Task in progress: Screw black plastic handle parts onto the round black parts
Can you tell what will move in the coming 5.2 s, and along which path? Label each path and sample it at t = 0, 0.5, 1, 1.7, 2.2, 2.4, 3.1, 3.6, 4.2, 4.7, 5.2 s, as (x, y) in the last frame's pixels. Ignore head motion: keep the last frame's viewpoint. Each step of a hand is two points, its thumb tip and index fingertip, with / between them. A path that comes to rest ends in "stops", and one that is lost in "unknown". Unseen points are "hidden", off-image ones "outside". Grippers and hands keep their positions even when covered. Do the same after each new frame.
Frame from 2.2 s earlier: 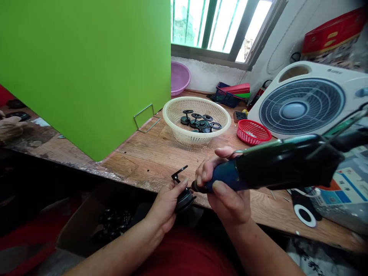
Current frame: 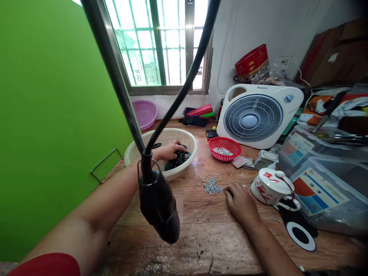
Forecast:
bunch of round black parts: (178, 159) (179, 158) (177, 159) (161, 141) (127, 180) (111, 199) stops
round black part with ring handle: hidden hidden hidden hidden hidden hidden (91, 213) (85, 224) (81, 224) stops
left hand: (175, 155)/(185, 152) (175, 158)/(189, 153) (173, 155)/(184, 154) (164, 132)/(164, 132) unknown

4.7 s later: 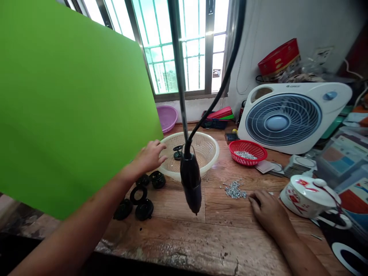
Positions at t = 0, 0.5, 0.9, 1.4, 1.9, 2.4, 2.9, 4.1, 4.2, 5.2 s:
black and blue electric screwdriver: (191, 182) (191, 182) (191, 182) (191, 182) (191, 182) (191, 182) (191, 182) (187, 191) (187, 195) outside
round black part with ring handle: (178, 153) (176, 147) (146, 181) (179, 227) (192, 243) (192, 245) (191, 244) (181, 266) (179, 268) outside
left hand: (167, 156)/(167, 150) (183, 141)/(180, 140) (148, 174)/(144, 177) (178, 235)/(173, 210) (196, 258)/(195, 236) (199, 260)/(197, 238) (199, 263)/(198, 243) (186, 247)/(184, 253) (184, 246)/(183, 252) (187, 259)/(188, 255)
right hand: (252, 198)/(251, 199) (254, 197)/(251, 196) (254, 197)/(251, 195) (250, 202)/(246, 198) (203, 245)/(202, 234) (201, 249)/(197, 238) (198, 251)/(198, 234) (173, 205)/(175, 178) (172, 209)/(174, 181) outside/(187, 265)

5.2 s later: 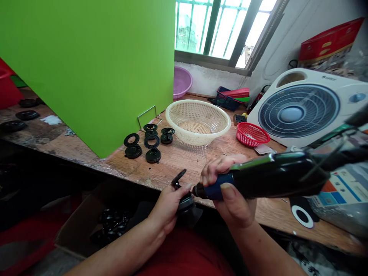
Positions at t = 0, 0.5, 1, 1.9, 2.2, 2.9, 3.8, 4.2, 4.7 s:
black and blue electric screwdriver: (262, 178) (210, 153) (207, 122) stops
cream plastic basket: (198, 122) (198, 122) (198, 122) (208, 62) (182, 77) stops
round black part with ring handle: (184, 199) (150, 208) hidden hidden hidden hidden hidden hidden hidden
round black part with ring handle: (152, 151) (152, 151) (152, 152) (157, 157) (156, 156) (179, 167) (190, 175) (188, 183) (200, 194)
left hand: (195, 186)/(194, 187) (142, 215)/(150, 206) (154, 157)/(152, 151) (154, 160)/(158, 153) (155, 158)/(157, 154) (179, 168)/(183, 161) (194, 180)/(195, 175) (192, 188)/(194, 181) (199, 197)/(205, 188)
right hand: (219, 185)/(219, 173) (226, 155)/(214, 148) (220, 125)/(221, 131) (207, 66)/(211, 65) unknown

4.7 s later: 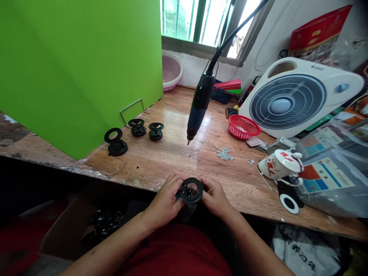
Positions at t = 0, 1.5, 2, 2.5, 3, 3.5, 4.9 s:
black and blue electric screwdriver: (200, 107) (239, 136) (221, 160) (205, 182) (207, 120) stops
round black part with ring handle: (191, 191) (171, 201) (173, 202) (155, 220) hidden hidden hidden
round black part with ring handle: (116, 143) (116, 143) (116, 143) (116, 143) (115, 144) (146, 161) (179, 186)
left hand: (190, 195)/(195, 185) (178, 185)/(178, 186) (182, 185)/(182, 190) (163, 218)/(159, 219) (123, 153)/(108, 146) (152, 166)/(149, 157) (183, 190)/(188, 183)
right hand: (195, 187)/(194, 190) (183, 176)/(194, 143) unknown

